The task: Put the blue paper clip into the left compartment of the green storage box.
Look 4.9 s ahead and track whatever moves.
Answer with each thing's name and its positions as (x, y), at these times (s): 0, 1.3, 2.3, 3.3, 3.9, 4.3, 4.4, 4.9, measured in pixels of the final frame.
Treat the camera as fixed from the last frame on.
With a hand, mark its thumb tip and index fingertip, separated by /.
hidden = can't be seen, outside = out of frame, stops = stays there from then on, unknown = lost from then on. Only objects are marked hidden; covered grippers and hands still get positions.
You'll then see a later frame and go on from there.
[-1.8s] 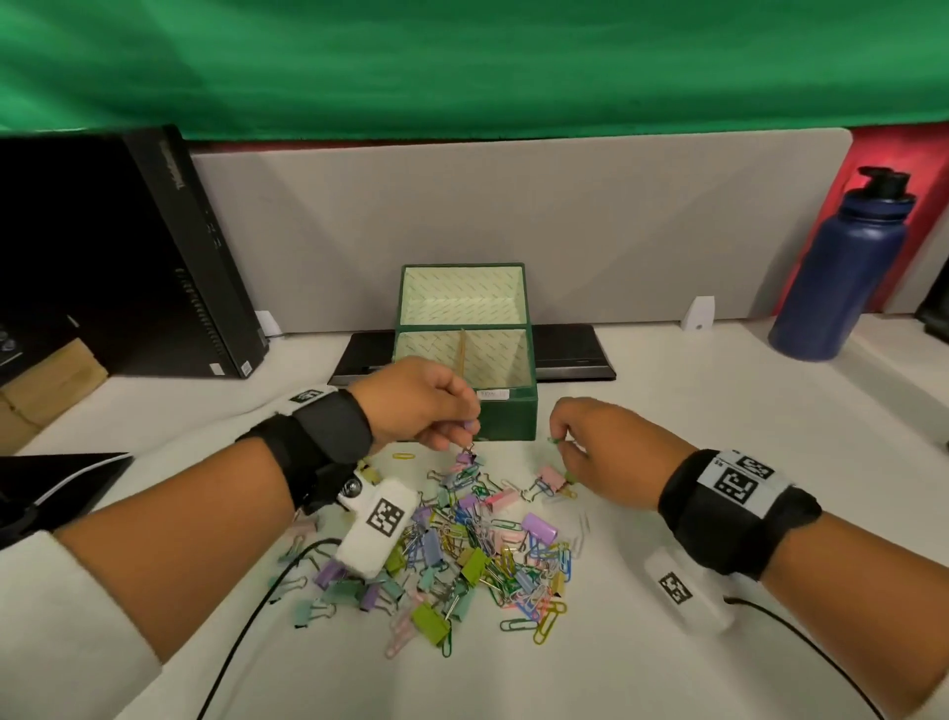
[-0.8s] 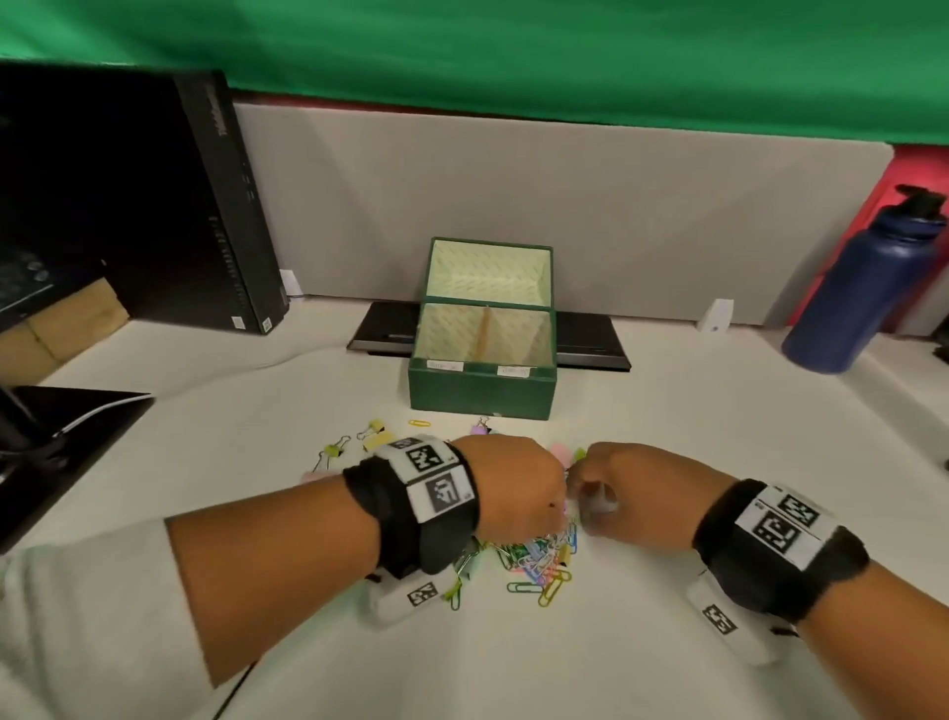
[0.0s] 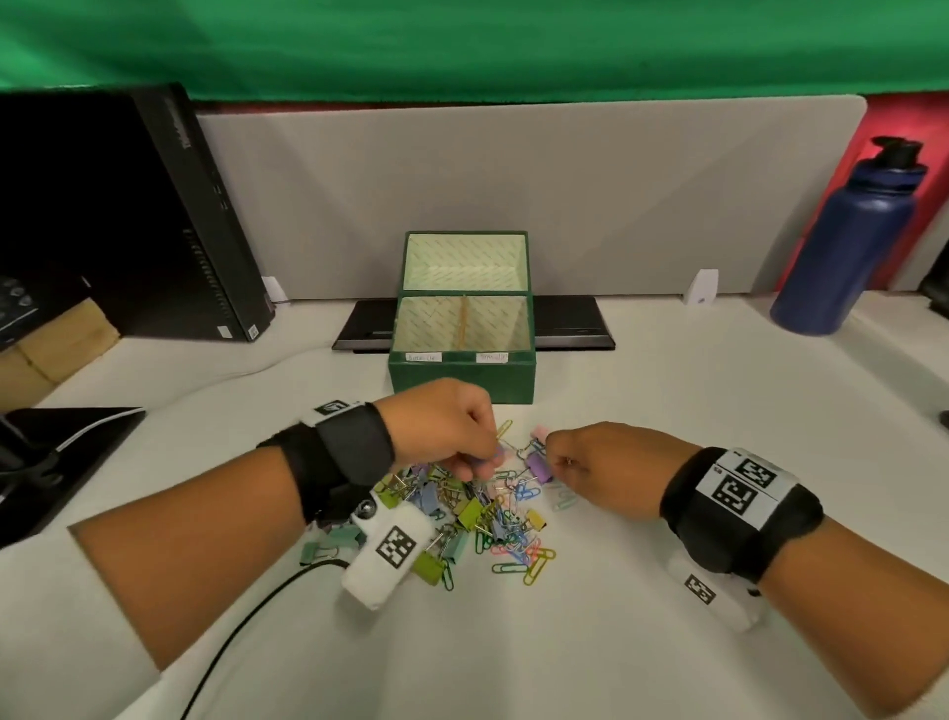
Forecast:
white paper clip: hidden hidden hidden hidden hidden (503, 421) (512, 418) (515, 382)
left hand: (498, 452)/(492, 445) (522, 554)/(488, 551) (488, 317)/(502, 320) (408, 493)/(450, 481) (437, 479)/(433, 481) (439, 461)/(462, 450) (445, 463)/(473, 446) (440, 473)/(450, 452)
right hand: (557, 464)/(565, 475) (533, 498)/(512, 489) (536, 453)/(540, 463) (513, 476)/(498, 476) (468, 480)/(454, 486) (506, 408)/(490, 396) (515, 406)/(493, 392) (473, 488)/(471, 480)

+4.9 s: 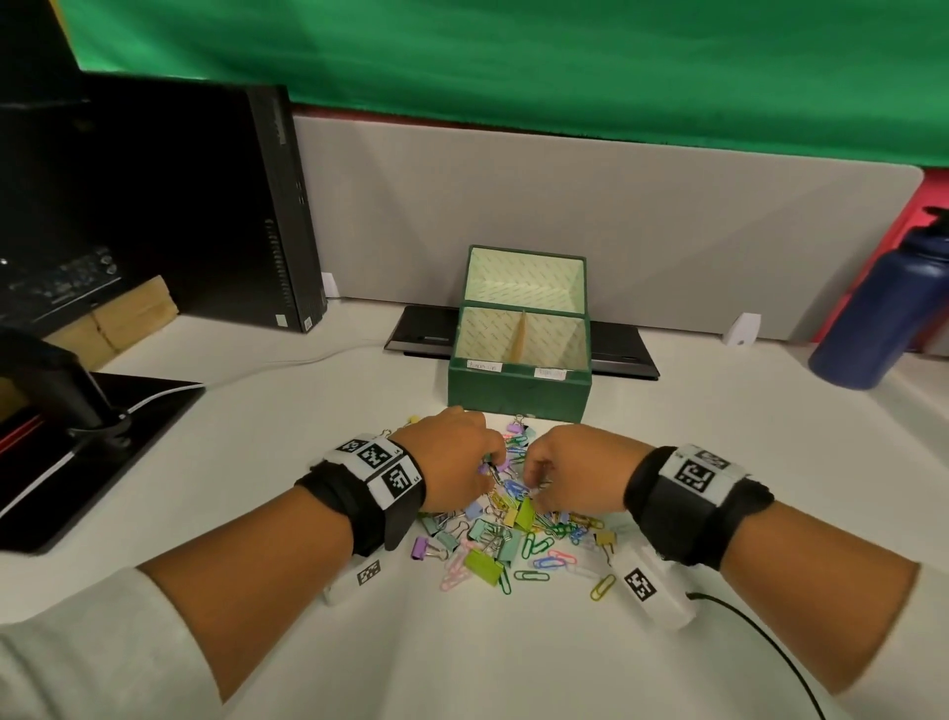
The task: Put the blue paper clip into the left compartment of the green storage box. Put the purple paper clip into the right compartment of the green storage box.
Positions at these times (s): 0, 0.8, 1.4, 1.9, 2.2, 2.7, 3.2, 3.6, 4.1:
white paper clip: (580, 399) (587, 348) hidden hidden hidden hidden hidden hidden hidden
left hand: (498, 479)/(506, 460) (478, 476)/(476, 487) (493, 486)/(495, 470) (478, 476)/(473, 482) (473, 433)/(472, 432) (544, 331)/(550, 338) (507, 505)/(478, 493) (493, 496)/(488, 498) (483, 446)/(470, 436)
right hand: (530, 497)/(526, 490) (591, 351)/(566, 343) (584, 409)/(582, 417) (599, 515)/(596, 506) (606, 507)/(605, 513) (605, 488)/(592, 504) (586, 520)/(577, 505) (613, 492)/(578, 494) (607, 472)/(601, 490)

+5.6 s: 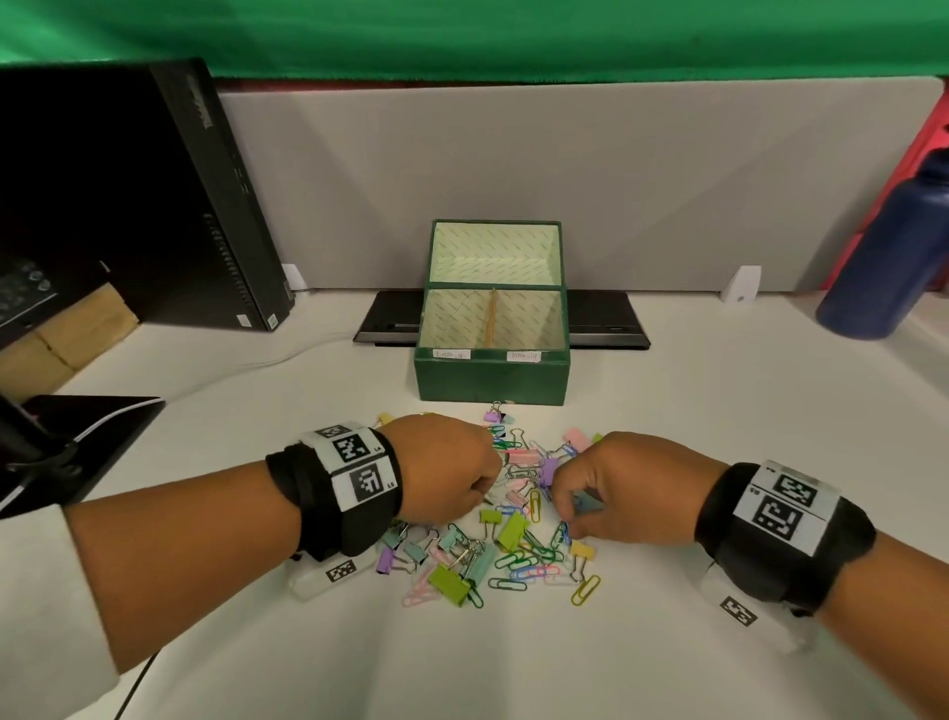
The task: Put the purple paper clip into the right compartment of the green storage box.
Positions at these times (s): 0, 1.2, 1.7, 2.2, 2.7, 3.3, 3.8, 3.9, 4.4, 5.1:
left hand: (485, 487)/(477, 493) (488, 305)/(514, 289) (381, 429)/(393, 426) (415, 428)/(427, 427) (414, 446)/(389, 441) (383, 431)/(391, 428) (412, 427)/(403, 427) (404, 413)/(408, 404) (385, 476)/(394, 467) (404, 435)/(397, 440)
right hand: (560, 527)/(556, 514) (544, 332)/(544, 328) (538, 351)/(540, 350) (627, 502)/(608, 508) (600, 439)/(601, 453) (599, 462)/(600, 467) (594, 465)/(599, 467) (594, 466)/(600, 469) (592, 467)/(599, 471) (590, 488)/(581, 487)

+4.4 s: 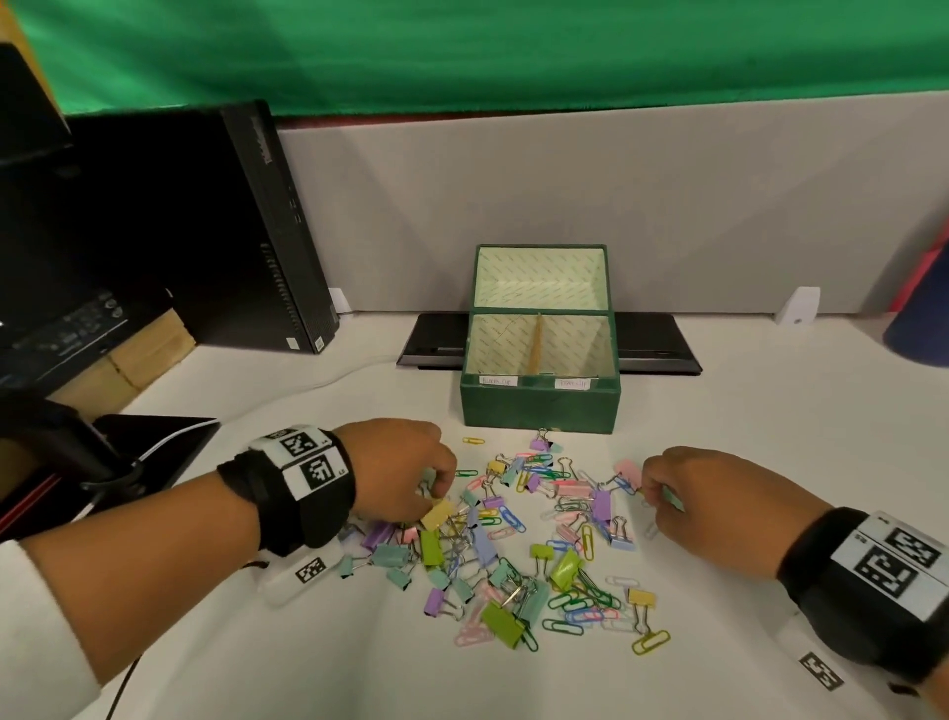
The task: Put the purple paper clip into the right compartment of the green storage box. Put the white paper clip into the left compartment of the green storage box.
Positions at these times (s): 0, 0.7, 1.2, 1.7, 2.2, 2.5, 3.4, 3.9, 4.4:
left hand: (433, 505)/(441, 495) (450, 463)/(443, 467) (447, 451)/(444, 457) (448, 465)/(436, 462) (474, 437)/(477, 441) (463, 435)/(475, 425) (512, 385)/(498, 394) (551, 331)/(568, 317) (476, 448)/(468, 449)
right hand: (648, 502)/(655, 507) (647, 526)/(636, 524) (659, 473)/(659, 471) (649, 492)/(655, 494) (643, 495)/(655, 502) (645, 513)/(656, 509) (598, 346)/(604, 350) (625, 351)/(603, 350) (638, 489)/(606, 472)

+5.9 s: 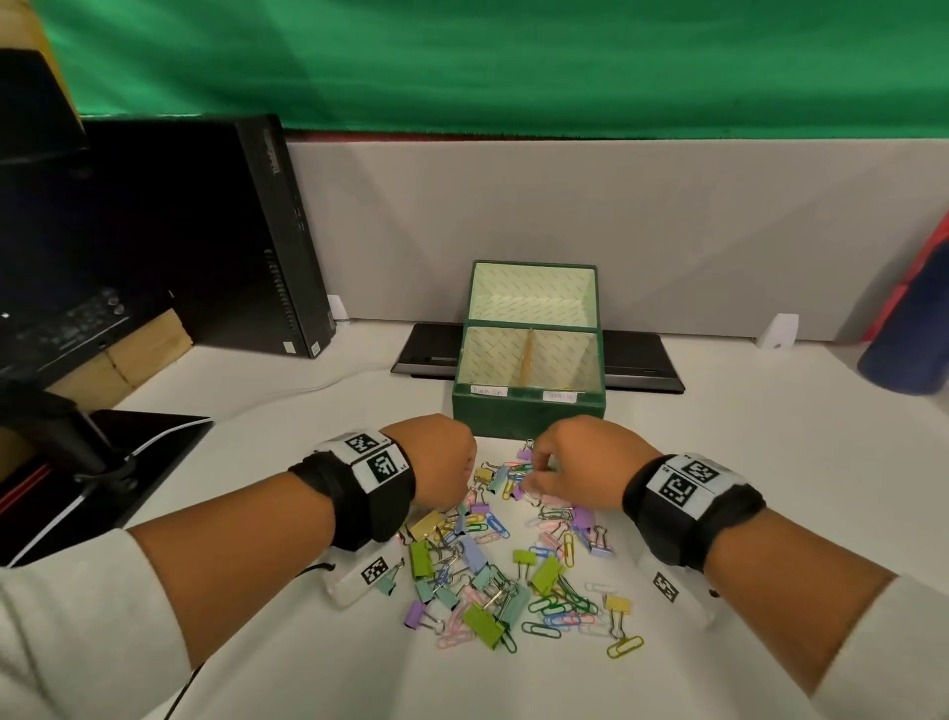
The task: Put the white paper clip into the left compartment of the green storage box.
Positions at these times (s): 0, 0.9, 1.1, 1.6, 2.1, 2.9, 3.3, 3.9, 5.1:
left hand: (456, 476)/(455, 482) (460, 485)/(451, 486) (459, 448)/(455, 456) (481, 470)/(443, 461) (479, 466)/(439, 456) (493, 415)/(487, 432) (562, 351)/(572, 362) (547, 344)/(550, 361) (497, 397)/(496, 384)
right hand: (520, 480)/(544, 481) (543, 422)/(547, 434) (538, 434)/(549, 444) (541, 430)/(548, 449) (538, 430)/(546, 447) (558, 353)/(538, 348) (600, 404)/(596, 384) (577, 413)/(582, 386) (549, 477)/(557, 474)

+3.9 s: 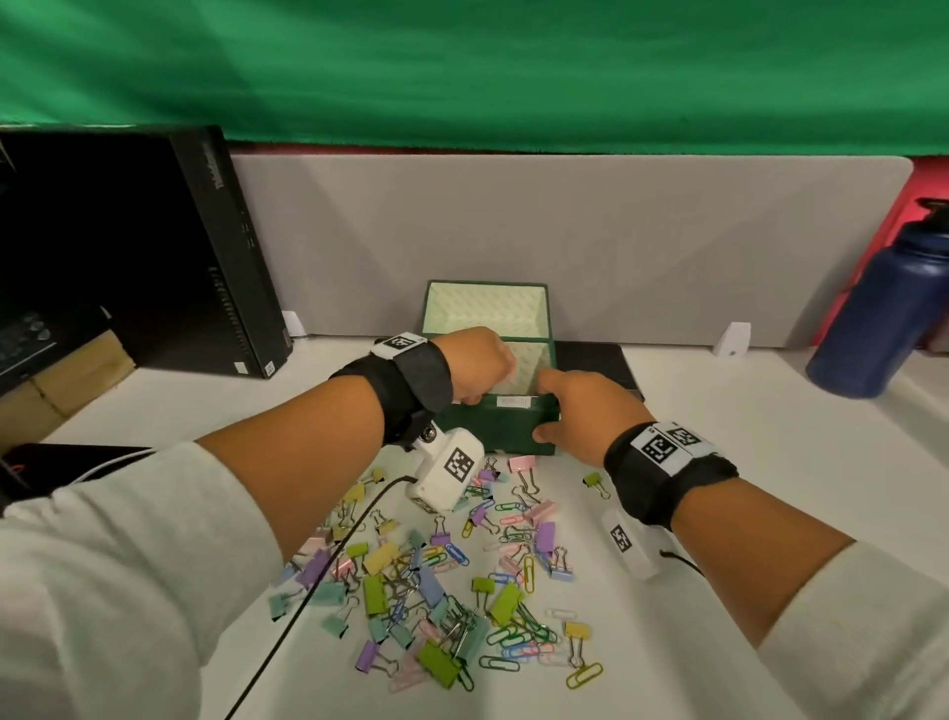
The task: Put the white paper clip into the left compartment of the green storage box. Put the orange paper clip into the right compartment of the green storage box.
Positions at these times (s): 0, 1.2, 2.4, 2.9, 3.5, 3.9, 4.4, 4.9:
left hand: (504, 362)/(509, 379) (455, 417)/(454, 404) (372, 481)/(385, 479) (317, 529)/(336, 507) (377, 517)/(421, 508) (385, 528)/(398, 527) (374, 520)/(378, 524) (353, 494)/(372, 489)
right hand: (536, 430)/(541, 403) (508, 499)/(518, 494) (505, 502)/(454, 509) (493, 502)/(492, 510) (488, 507)/(482, 507) (455, 513)/(484, 509) (446, 523)/(439, 518) (447, 511)/(444, 515)

